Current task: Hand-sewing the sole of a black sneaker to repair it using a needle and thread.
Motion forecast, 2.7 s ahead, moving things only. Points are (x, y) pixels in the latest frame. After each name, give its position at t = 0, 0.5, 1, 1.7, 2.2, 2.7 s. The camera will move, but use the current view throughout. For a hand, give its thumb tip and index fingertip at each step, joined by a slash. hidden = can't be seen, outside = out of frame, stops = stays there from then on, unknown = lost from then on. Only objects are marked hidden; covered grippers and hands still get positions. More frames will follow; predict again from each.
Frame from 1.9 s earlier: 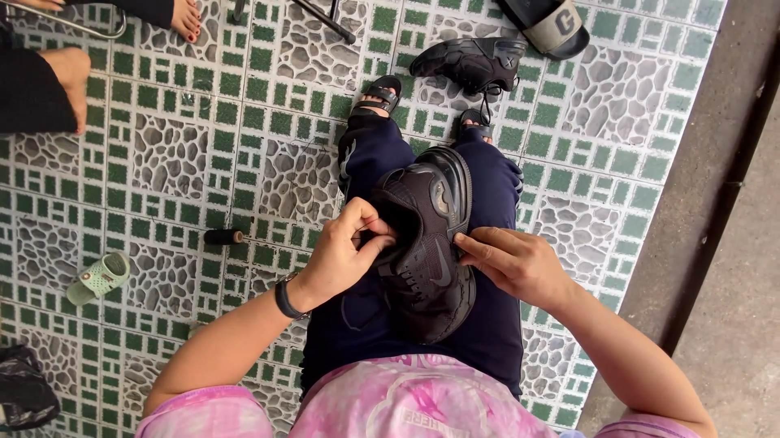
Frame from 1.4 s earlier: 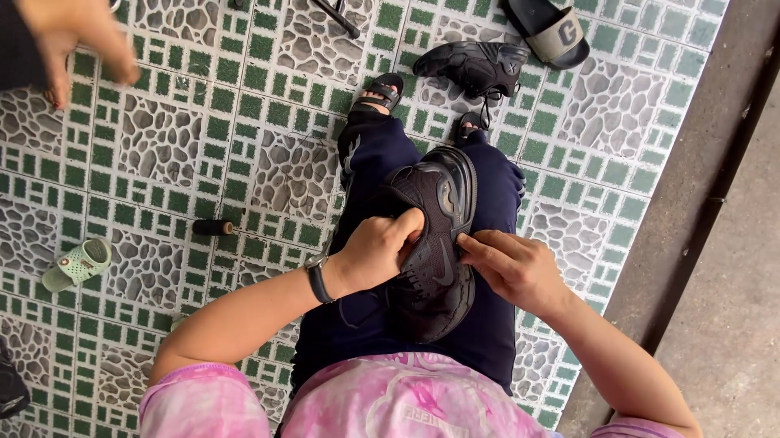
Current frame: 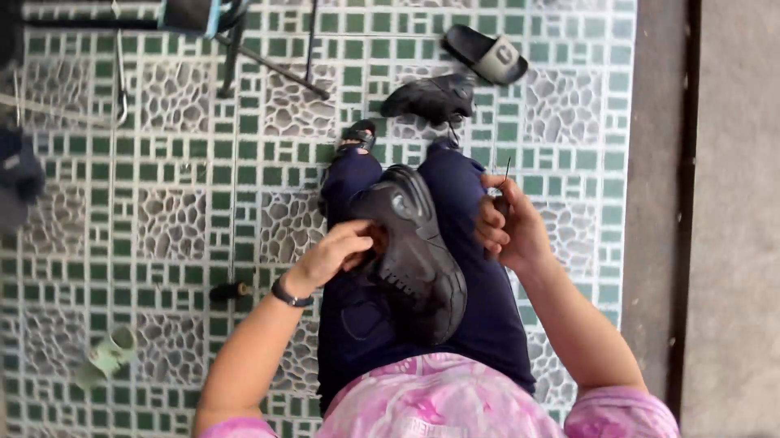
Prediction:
sewing awl needle: (503, 192) (730, 258) (631, 250) (439, 235) (432, 245) (434, 242)
left hand: (370, 240)/(391, 234) (421, 249)/(414, 225) (420, 248)/(418, 251) (416, 253)/(412, 238) (413, 253)/(408, 250) (416, 251)/(407, 251)
right hand: (511, 187)/(485, 182) (712, 257)/(730, 245) (674, 312)/(719, 317) (459, 248)/(439, 230) (456, 255)/(432, 242) (459, 260)/(427, 235)

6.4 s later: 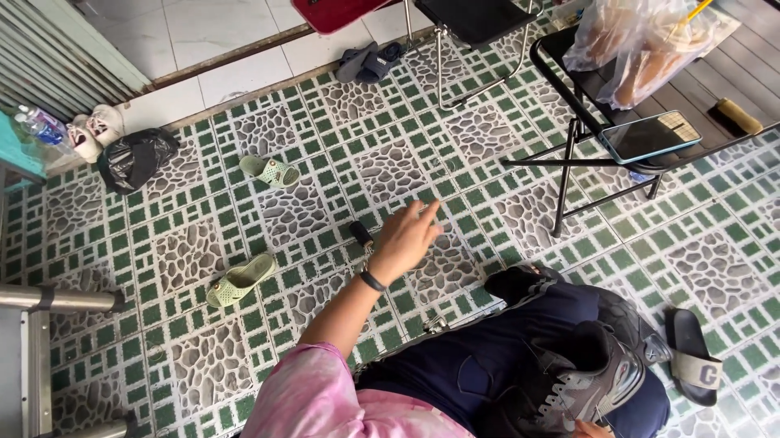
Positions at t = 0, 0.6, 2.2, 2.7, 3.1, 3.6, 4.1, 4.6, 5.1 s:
black sneaker: hidden (588, 385) (588, 378) (587, 371) (589, 380) (550, 397) (558, 395) (567, 396) (566, 391)
left hand: (445, 231)/(452, 213) (524, 396)/(522, 377) (577, 355)/(582, 366) (569, 364)/(581, 377) (566, 374)/(568, 381) (539, 364)/(542, 383) (548, 363)/(545, 362) (560, 359)/(564, 368) (545, 324)/(544, 330)

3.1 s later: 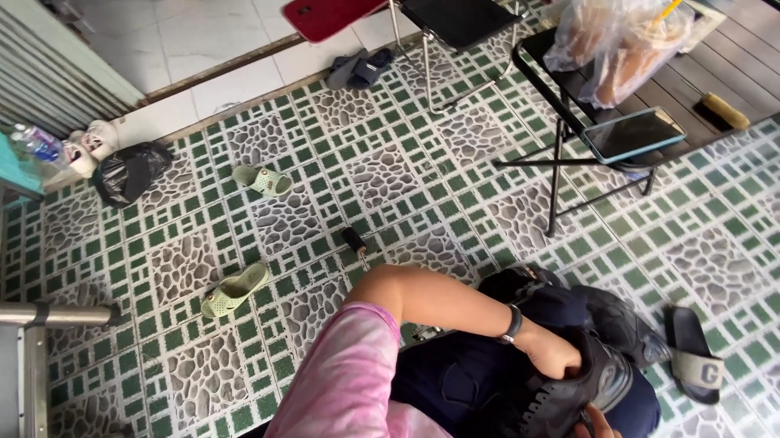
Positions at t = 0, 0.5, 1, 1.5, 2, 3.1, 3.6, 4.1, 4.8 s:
black sneaker: (583, 389) (541, 409) (548, 407) (557, 408) (556, 403) (563, 398) (568, 391) (566, 403) (570, 403)
sewing awl needle: hidden hidden outside outside hidden outside (584, 434) (613, 437) (596, 419)
black thread: hidden hidden hidden hidden outside (518, 333) (568, 343) (517, 299) hidden
left hand: (560, 384)/(561, 391) (529, 375)/(533, 394) (538, 374)/(535, 372) (550, 370)/(554, 379) (533, 334)/(533, 340) (519, 319)/(503, 324) (558, 296)/(544, 317) (514, 283)/(500, 289) (543, 418)/(553, 380)

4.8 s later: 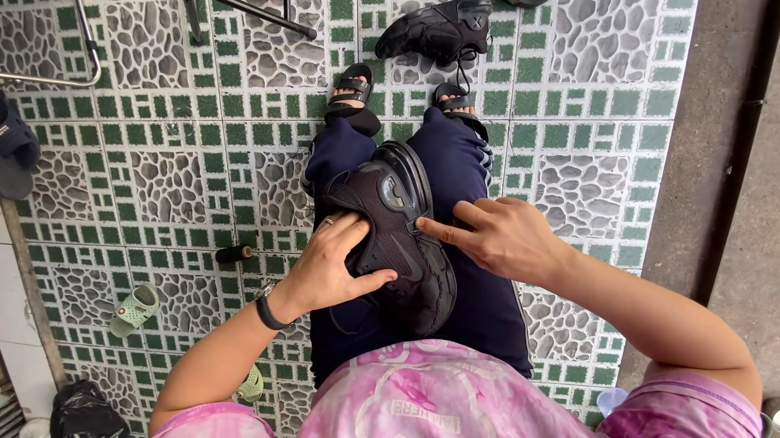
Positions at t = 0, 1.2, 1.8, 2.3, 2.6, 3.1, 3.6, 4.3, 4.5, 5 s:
left hand: (395, 277)/(378, 231) (331, 232)/(339, 238) (304, 203)/(305, 207) (358, 237)/(345, 240) (344, 243)/(349, 244) (376, 217)/(397, 216) (381, 224)/(400, 210) (391, 224)/(404, 215) (394, 226)/(405, 218) (384, 238)/(397, 236)
right hand: (456, 236)/(421, 221) (427, 244)/(434, 232) (427, 240)/(441, 230) (424, 242)/(425, 223) (423, 243)/(422, 226) (421, 241)/(419, 230) (424, 241)/(421, 231) (427, 240)/(423, 231) (420, 243)/(422, 230) (434, 242)/(411, 227)

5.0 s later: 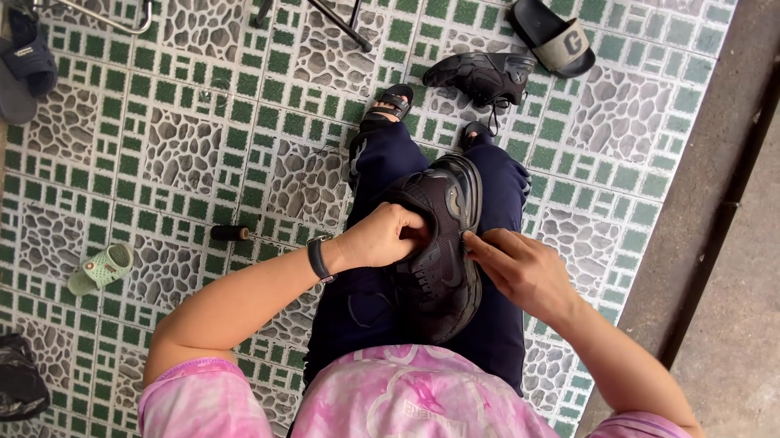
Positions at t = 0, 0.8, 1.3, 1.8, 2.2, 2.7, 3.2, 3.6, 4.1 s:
sewing awl needle: (468, 241) (531, 246) (484, 249) (687, 245) (652, 226) (610, 204) (478, 251) (476, 252) (469, 262)
black thread: hidden (493, 236) (471, 241) (533, 243) (617, 241) (498, 236) hidden hidden hidden
left hand: (424, 239)/(436, 241) (413, 234)/(408, 242) (396, 229)/(392, 240) (393, 229)/(394, 239) (381, 221)/(389, 229) (374, 223)/(370, 209) (383, 206)/(405, 217) (414, 235)/(400, 243) (419, 221)/(410, 225)
right hand: (479, 251)/(463, 231) (547, 267)/(526, 235) (480, 249)/(478, 236) (664, 233)/(669, 238) (769, 223)/(778, 196) (605, 198)/(594, 185) (480, 238)/(477, 218) (472, 236)/(467, 218) (469, 243)/(464, 218)

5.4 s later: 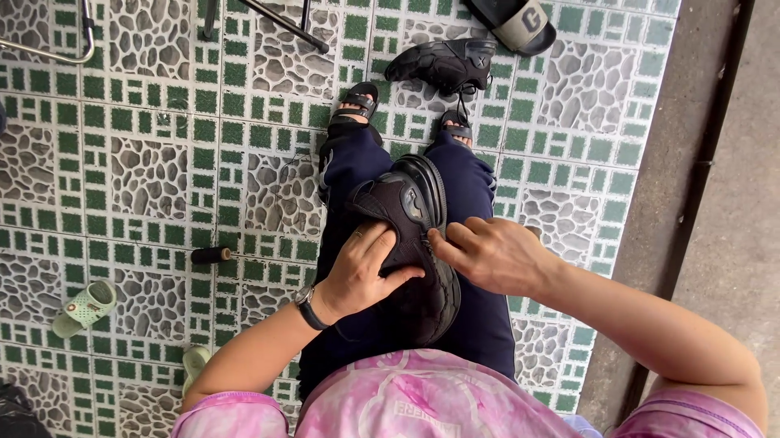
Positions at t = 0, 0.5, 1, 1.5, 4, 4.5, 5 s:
black sneaker: (412, 248) (409, 248) (407, 247) (409, 251) (411, 221) (408, 214) (388, 198)
left hand: (421, 270)/(402, 235) (355, 231)/(370, 226) (347, 221)/(356, 232) (385, 230)/(405, 233) unknown
right hand: (455, 245)/(436, 237) (442, 248)/(440, 240) (437, 247)/(436, 240) (444, 248)/(437, 242) (437, 249)/(440, 241) stops

